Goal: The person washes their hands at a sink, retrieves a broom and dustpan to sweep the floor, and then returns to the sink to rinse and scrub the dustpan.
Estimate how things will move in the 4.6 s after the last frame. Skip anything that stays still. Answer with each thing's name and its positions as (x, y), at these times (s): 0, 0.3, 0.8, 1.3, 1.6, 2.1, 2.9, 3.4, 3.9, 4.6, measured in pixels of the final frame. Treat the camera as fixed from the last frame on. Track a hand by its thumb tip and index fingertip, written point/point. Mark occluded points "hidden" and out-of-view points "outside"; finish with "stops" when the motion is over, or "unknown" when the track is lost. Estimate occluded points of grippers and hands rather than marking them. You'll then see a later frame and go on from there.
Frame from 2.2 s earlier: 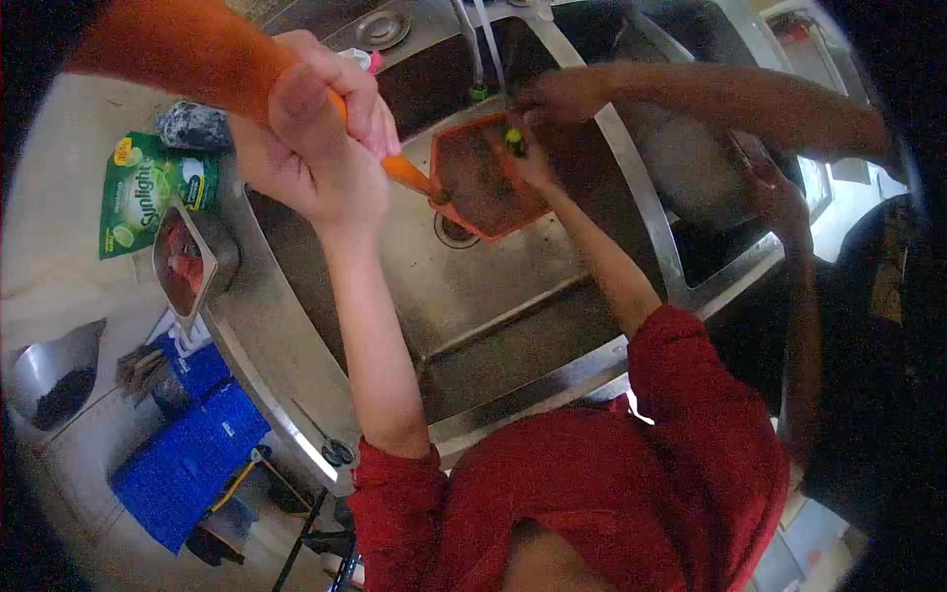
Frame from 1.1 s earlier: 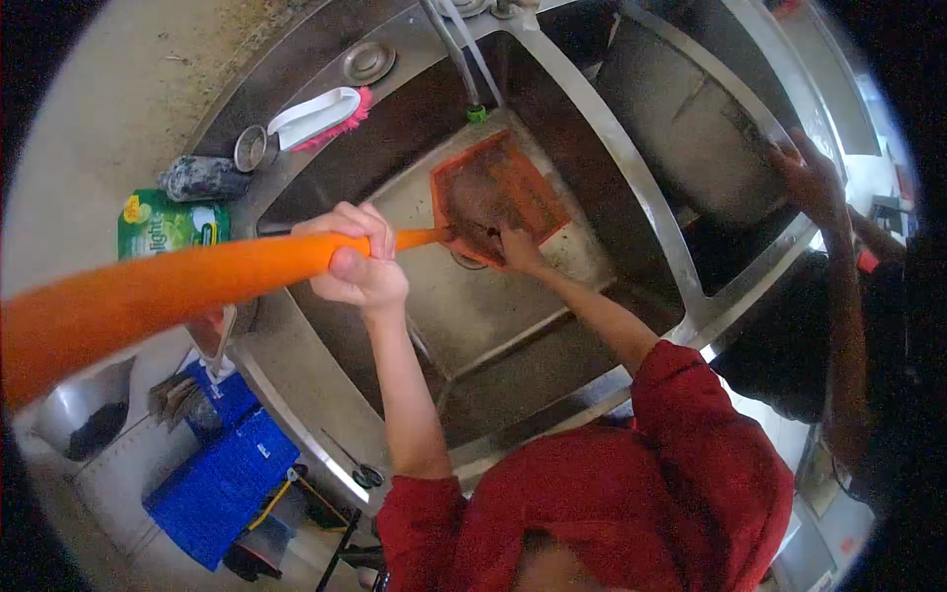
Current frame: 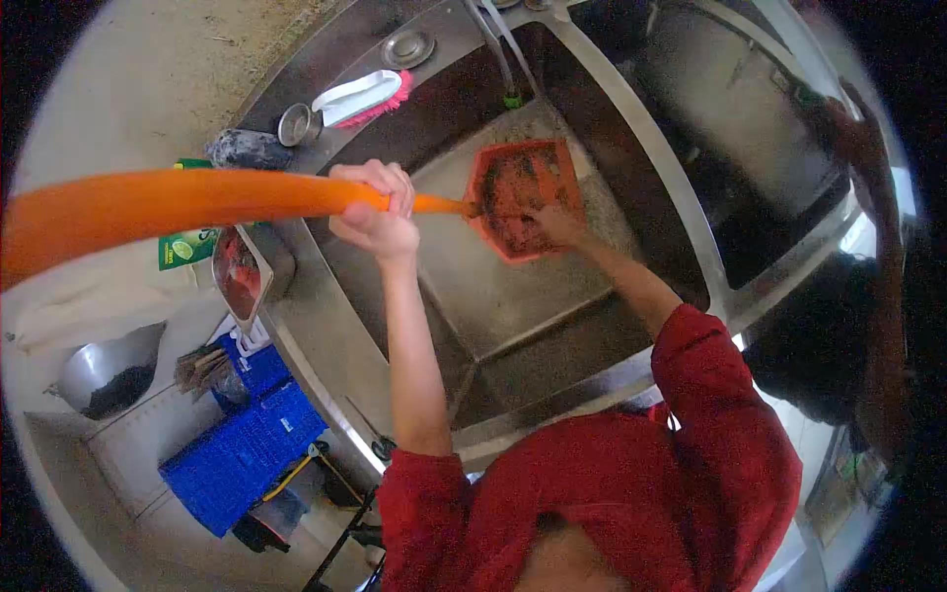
orange long-handled dustpan: (518, 198) (494, 155) (478, 146) (458, 141) (448, 141) (472, 127) (487, 127) (486, 124) (489, 125) (491, 129)
black and green screwdriver: (524, 216) (527, 180) (529, 176) (528, 167) (531, 146) (522, 168) (524, 154) (550, 162) (538, 175) (575, 172)
left hand: (344, 211)/(382, 179) (346, 178)/(389, 148) (353, 162)/(394, 136) (332, 154)/(376, 135) (375, 134)/(405, 123) (355, 137)/(400, 113) (361, 129)/(404, 114) stops
right hand: (530, 225)/(527, 210) (530, 178)/(531, 168) (531, 175)/(531, 162) (529, 159)/(527, 153) (534, 140)/(532, 126) (521, 160)/(524, 146) (519, 153)/(524, 132) (536, 177)/(539, 168) (546, 177)/(547, 157) (578, 178)/(580, 170)

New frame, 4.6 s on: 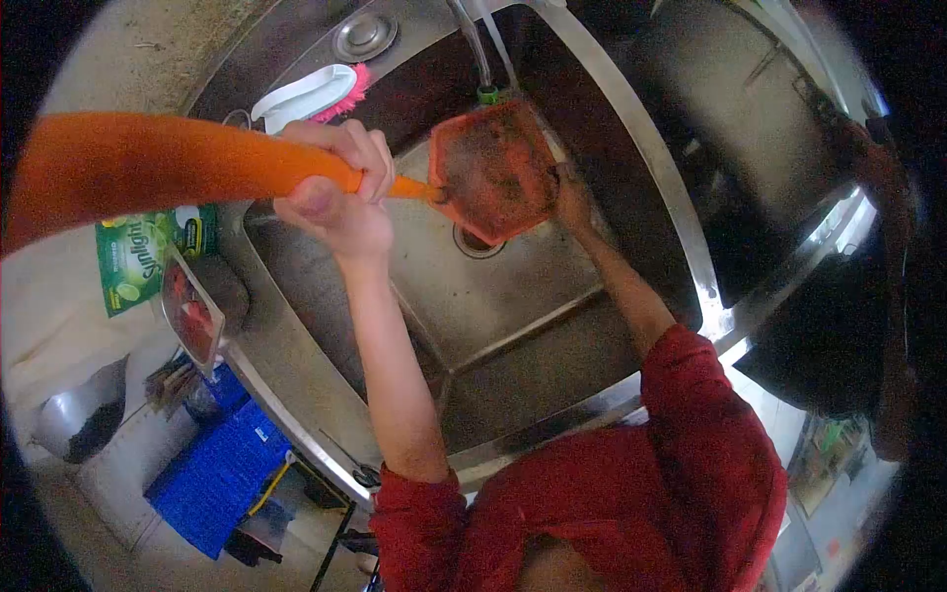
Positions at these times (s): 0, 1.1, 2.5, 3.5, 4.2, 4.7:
orange long-handled dustpan: (488, 173) (488, 183) (476, 170) (456, 211) (470, 190) (500, 172)
black and green screwdriver: (553, 172) (556, 151) (561, 170) (580, 202) (536, 190) (503, 183)
left hand: (279, 194)/(350, 142) (276, 200)/(344, 148) (285, 178)/(353, 135) (279, 173)/(353, 145) (283, 186)/(370, 131) (291, 220)/(365, 137)
right hand: (556, 178)/(558, 169) (562, 149)/(564, 140) (568, 181)/(559, 155) (586, 204)/(582, 191) (528, 216)/(533, 202) (510, 193)/(506, 173)

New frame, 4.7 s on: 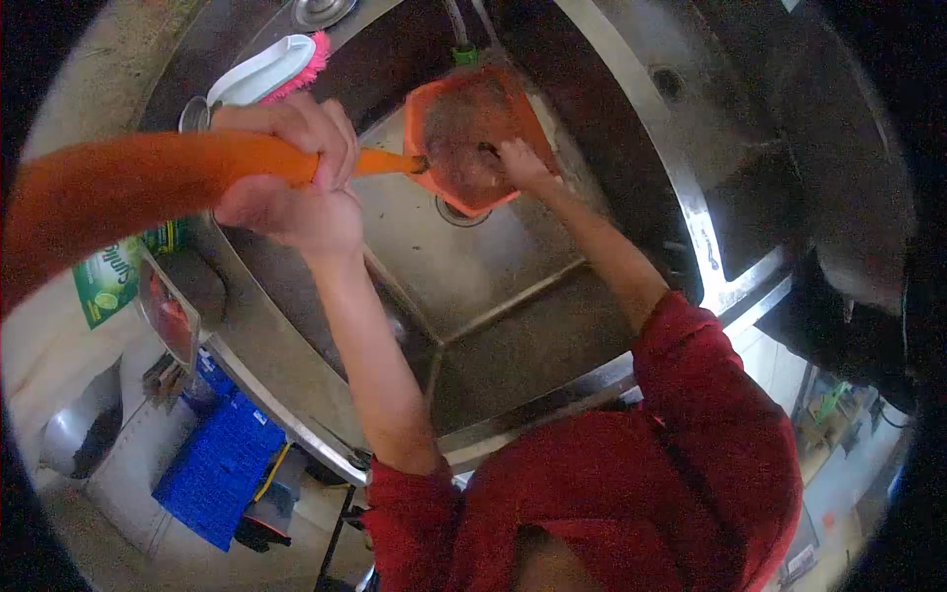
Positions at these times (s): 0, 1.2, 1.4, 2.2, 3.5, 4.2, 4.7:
orange long-handled dustpan: (469, 142) (486, 161) (498, 228) (580, 288) (570, 175) (541, 125) (546, 124)
black and green screwdriver: (487, 148) (489, 172) (482, 185) (547, 172) (488, 162) (485, 135) (472, 149)
left hand: (202, 240)/(299, 114) (242, 214)/(294, 156) (289, 147)/(331, 103) outside (74, 355)/(168, 161) (135, 383)/(223, 169) (146, 381)/(229, 173)
right hand: (495, 158)/(489, 137) (503, 180)/(495, 158) (485, 187)/(486, 169) (551, 178)/(556, 166) (501, 164)/(494, 148) (485, 135)/(477, 116) (474, 151)/(477, 140)

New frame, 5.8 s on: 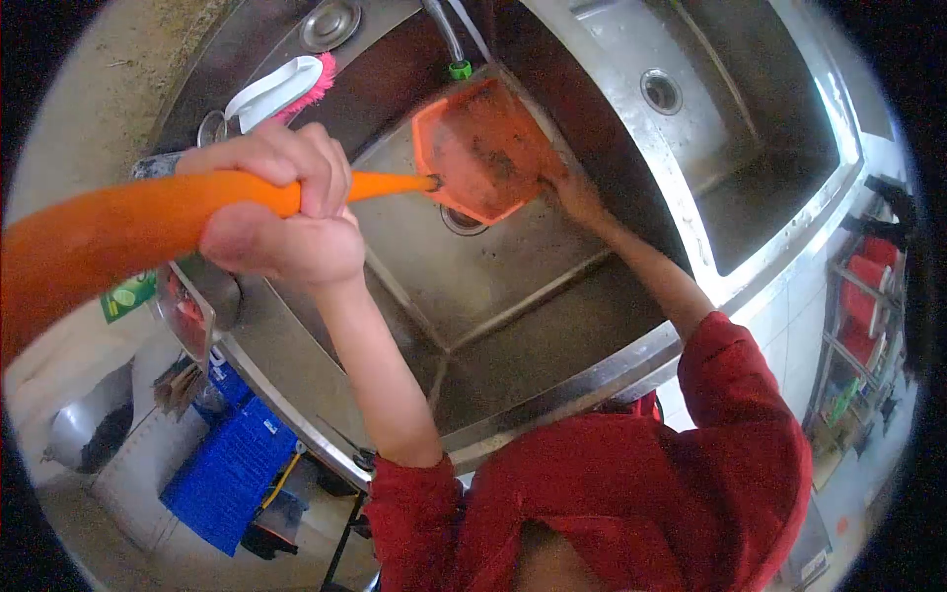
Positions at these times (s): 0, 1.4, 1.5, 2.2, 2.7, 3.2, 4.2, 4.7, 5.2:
orange long-handled dustpan: (478, 152) (397, 187) (392, 187) (401, 181) (438, 127) (441, 98) (462, 93) (483, 122) (481, 146)
black and green screwdriver: (545, 182) (542, 168) (531, 195) (532, 180) (500, 131) (513, 124) (484, 148) (521, 113) (532, 99)
left hand: (180, 253)/(268, 142) (186, 243)/(264, 154) (193, 239)/(273, 147) (180, 251)/(264, 154) (178, 278)/(262, 152) (180, 263)/(270, 143) (181, 282)/(256, 146) (172, 257)/(255, 152) (252, 220)/(281, 146)
right hand: (541, 186)/(540, 169) (541, 176)/(538, 160) (536, 184)/(532, 165) (528, 187)/(525, 172) (490, 134)/(489, 126) (506, 128)/(505, 117) (489, 146)/(493, 141) (526, 121)/(530, 115) (537, 108)/(541, 99)

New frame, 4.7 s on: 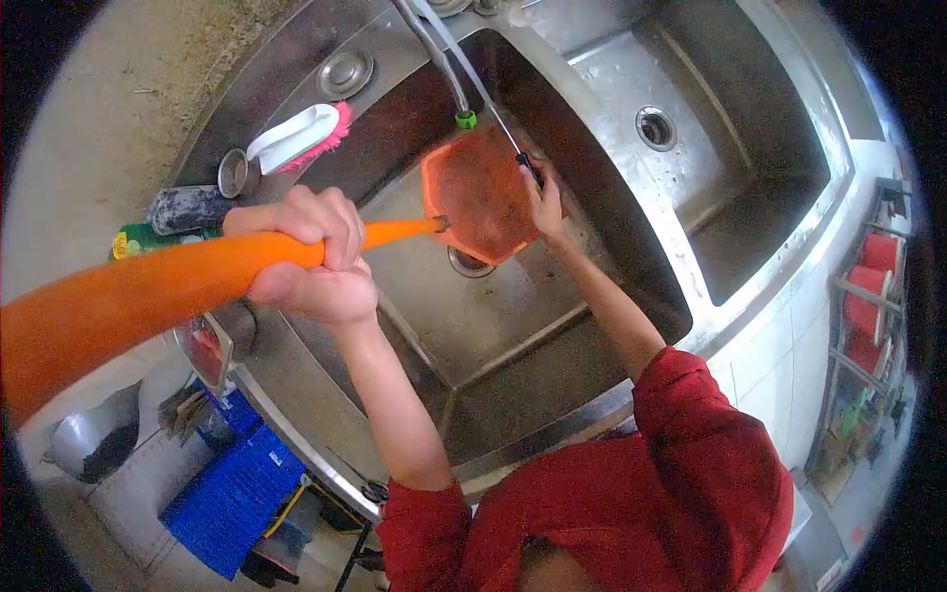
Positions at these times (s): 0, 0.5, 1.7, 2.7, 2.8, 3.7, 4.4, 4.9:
orange long-handled dustpan: (484, 195) (483, 211) (532, 266) (426, 251) (426, 249) (433, 267) (412, 277) (433, 273)
black and green screwdriver: (522, 160) (532, 147) (552, 232) (527, 234) (525, 222) (530, 151) (301, 77) (304, 73)
left hand: (237, 295)/(297, 210) (298, 269)/(315, 203) (305, 217)/(352, 178) (309, 276)/(353, 212) (314, 268)/(354, 210) (301, 281)/(338, 222) (303, 363)/(325, 288) (314, 316)/(343, 249)
right hand: (527, 167)/(531, 162) (537, 156)/(541, 147) (549, 231)/(548, 215) (525, 235)/(522, 226) (522, 228)/(518, 219) (530, 153)/(538, 142) (302, 80)/(285, 72) (310, 150)/(295, 114)

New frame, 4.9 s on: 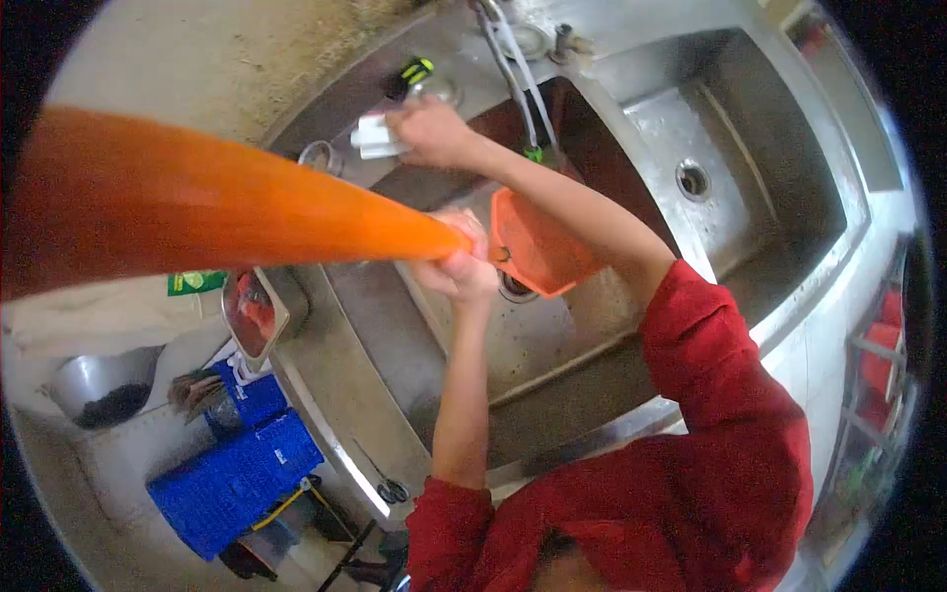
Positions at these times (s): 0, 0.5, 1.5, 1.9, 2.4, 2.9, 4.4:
orange long-handled dustpan: (539, 247) (580, 177) (577, 176) (577, 180) (566, 172) (564, 168) (554, 231)
white scrub brush with pink bristles: (388, 135) (526, 233) (523, 247) (524, 211) (542, 224) (541, 238) (548, 255)
left hand: (448, 259)/(461, 224) (458, 261)/(490, 221) (437, 284)/(485, 231) (434, 291)/(481, 233) (438, 274)/(480, 221) (436, 270)/(479, 216) (565, 237)/(571, 231)
right hand: (406, 153)/(398, 119) (529, 245)/(521, 226) (516, 221)/(517, 225) (523, 217)/(522, 209) (536, 234)/(538, 220) (540, 227)/(541, 214) outside

